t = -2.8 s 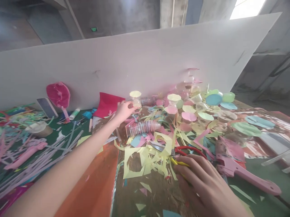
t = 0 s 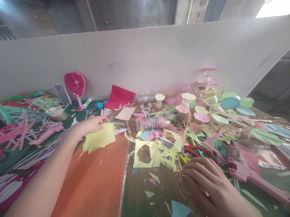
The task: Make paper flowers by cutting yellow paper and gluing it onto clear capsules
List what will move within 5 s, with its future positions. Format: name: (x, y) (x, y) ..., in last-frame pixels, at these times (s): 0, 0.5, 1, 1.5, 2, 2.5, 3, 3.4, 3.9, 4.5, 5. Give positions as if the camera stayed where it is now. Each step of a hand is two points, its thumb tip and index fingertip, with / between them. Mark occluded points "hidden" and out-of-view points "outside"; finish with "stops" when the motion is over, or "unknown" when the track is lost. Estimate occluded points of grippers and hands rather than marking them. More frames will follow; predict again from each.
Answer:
yellow paper sheet: (101, 136) (118, 136) (172, 154) (175, 156) (177, 154) (185, 160) (187, 161) (187, 161) (188, 160) stops
left hand: (105, 127)/(107, 125) (124, 116)/(123, 117) (170, 141)/(170, 141) (170, 146)/(169, 142) (177, 157)/(170, 151) (177, 158)/(173, 161) (177, 157)/(166, 173) (177, 158)/(167, 172) (177, 156)/(167, 171) (176, 159)/(163, 172) (176, 162)/(165, 174)
right hand: (189, 180)/(185, 179) (184, 177)/(173, 166) (190, 164)/(182, 165) (184, 157)/(181, 161) (186, 154)/(181, 152) (186, 153)/(184, 160) (187, 152)/(187, 159) (186, 153)/(187, 160) (189, 152)/(190, 160) (192, 149)/(193, 158) (193, 149)/(194, 158)

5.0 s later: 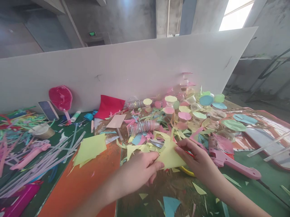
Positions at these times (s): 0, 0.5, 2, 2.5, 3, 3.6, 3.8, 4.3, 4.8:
yellow paper sheet: (171, 156) (175, 142) (173, 143) (175, 143) (172, 142) (175, 147) (172, 160) (165, 159) (169, 163)
left hand: (162, 161)/(154, 174) (166, 152)/(162, 167) (167, 158)/(163, 169) (173, 161)/(176, 165) (171, 160)/(174, 162) (172, 164)/(174, 168) (163, 153)/(163, 156) (156, 145)/(157, 146) (161, 152)/(163, 154)
right hand: (176, 147)/(179, 154) (172, 161)/(169, 158) (196, 137)/(194, 148) (174, 159)/(177, 171) (178, 152)/(179, 161) (190, 140)/(194, 156) (183, 143)/(190, 161) (179, 158)/(173, 146) (177, 165)/(165, 162)

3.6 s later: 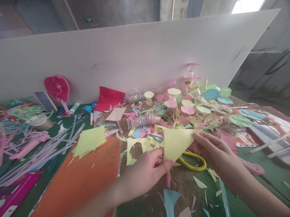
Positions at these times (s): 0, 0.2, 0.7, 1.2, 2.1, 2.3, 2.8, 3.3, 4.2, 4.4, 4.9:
yellow paper sheet: (177, 141) (173, 155) (166, 153) (170, 157) (169, 145) (170, 147) (176, 157) (178, 156) (178, 149) (178, 149) (172, 144)
left hand: (174, 158)/(175, 162) (165, 147)/(163, 150) (157, 138)/(158, 139) (162, 146)/(163, 148) (170, 151)/(168, 154) (169, 153)/(168, 154) (170, 157)/(167, 168) (171, 156)/(166, 169) (175, 156)/(174, 166) (176, 157)/(175, 166) (170, 153)/(166, 161)
right hand: (194, 134)/(196, 150) (186, 137)/(193, 155) (181, 152)/(175, 140) (179, 159)/(166, 156) (173, 150)/(171, 155) (175, 150)/(170, 144) (175, 149)/(176, 160) (177, 146)/(181, 161) (173, 162)/(170, 161) (173, 161)/(171, 166) (176, 148)/(182, 160)

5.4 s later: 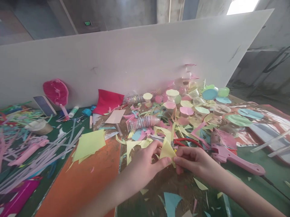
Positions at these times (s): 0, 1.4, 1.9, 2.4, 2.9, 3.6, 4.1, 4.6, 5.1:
yellow paper sheet: (167, 151) (168, 150) (171, 148) (169, 149) (170, 150) (170, 151) (171, 151) (169, 154) (159, 137)
left hand: (170, 156)/(164, 158) (168, 162)/(167, 170) (168, 161)/(167, 175) (166, 162)/(158, 173) (166, 161)/(161, 171) (164, 162)/(156, 170) (162, 160)/(158, 170) (167, 160)/(167, 164) (153, 142)/(153, 145)
right hand: (170, 158)/(178, 170) (174, 153)/(177, 163) (171, 157)/(172, 170) (173, 152)/(176, 175) (179, 143)/(181, 156) (172, 153)/(180, 165) (173, 156)/(176, 166) (171, 158)/(177, 171) (177, 149)/(176, 149)

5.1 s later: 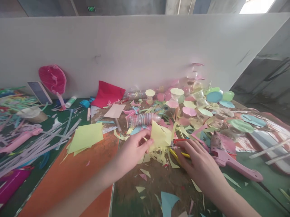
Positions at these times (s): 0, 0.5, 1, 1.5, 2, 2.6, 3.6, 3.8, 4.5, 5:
yellow paper sheet: (160, 136) (152, 129) (151, 128) (142, 118) (146, 121) (148, 122) (150, 124) (155, 127) (156, 131) (162, 135)
scissors with red and yellow handles: (176, 151) (175, 150) (175, 146) (180, 148) (178, 157) (178, 160) (177, 159) (179, 162) stops
left hand: (154, 140)/(153, 143) (151, 135)/(153, 133) (150, 134)/(149, 139) (143, 125)/(143, 128) (148, 129)/(146, 130) (152, 130)/(151, 131) (153, 133)/(152, 134) (156, 135)/(154, 138) (162, 140)/(160, 142) (159, 140)/(163, 144)
right hand: (178, 150)/(176, 150) (181, 154)/(179, 148) (182, 149)/(182, 141) (174, 159)/(176, 154) (172, 170)/(172, 167) (172, 172)/(177, 175) (172, 173)/(172, 172) (171, 177)/(173, 174) (172, 176)/(171, 172) (172, 174)/(173, 174)

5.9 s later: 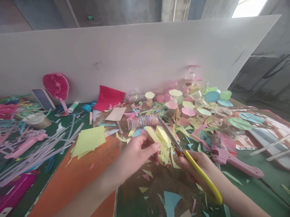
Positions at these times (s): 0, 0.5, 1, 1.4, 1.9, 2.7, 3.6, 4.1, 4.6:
yellow paper sheet: (163, 137) (163, 137) (162, 136) (157, 135) (166, 146) (170, 150) (175, 156) (180, 158) (175, 159)
scissors with red and yellow handles: (183, 151) (185, 141) (185, 143) (181, 137) (180, 143) (181, 138) stops
left hand: (160, 143)/(158, 149) (151, 139)/(160, 136) (154, 141)/(160, 135) (149, 135)/(153, 133) (157, 149)/(166, 145) (167, 147)/(161, 136) (165, 151)/(166, 138) (168, 152)/(170, 142) (133, 127)/(131, 130)
right hand: (172, 158)/(188, 171) (174, 148)/(185, 160) (174, 149)/(180, 159) (179, 149)/(185, 152) (181, 146)/(178, 142) (179, 154)/(182, 163) (182, 142)/(181, 152) (177, 151)/(170, 153) (175, 154)/(179, 169)

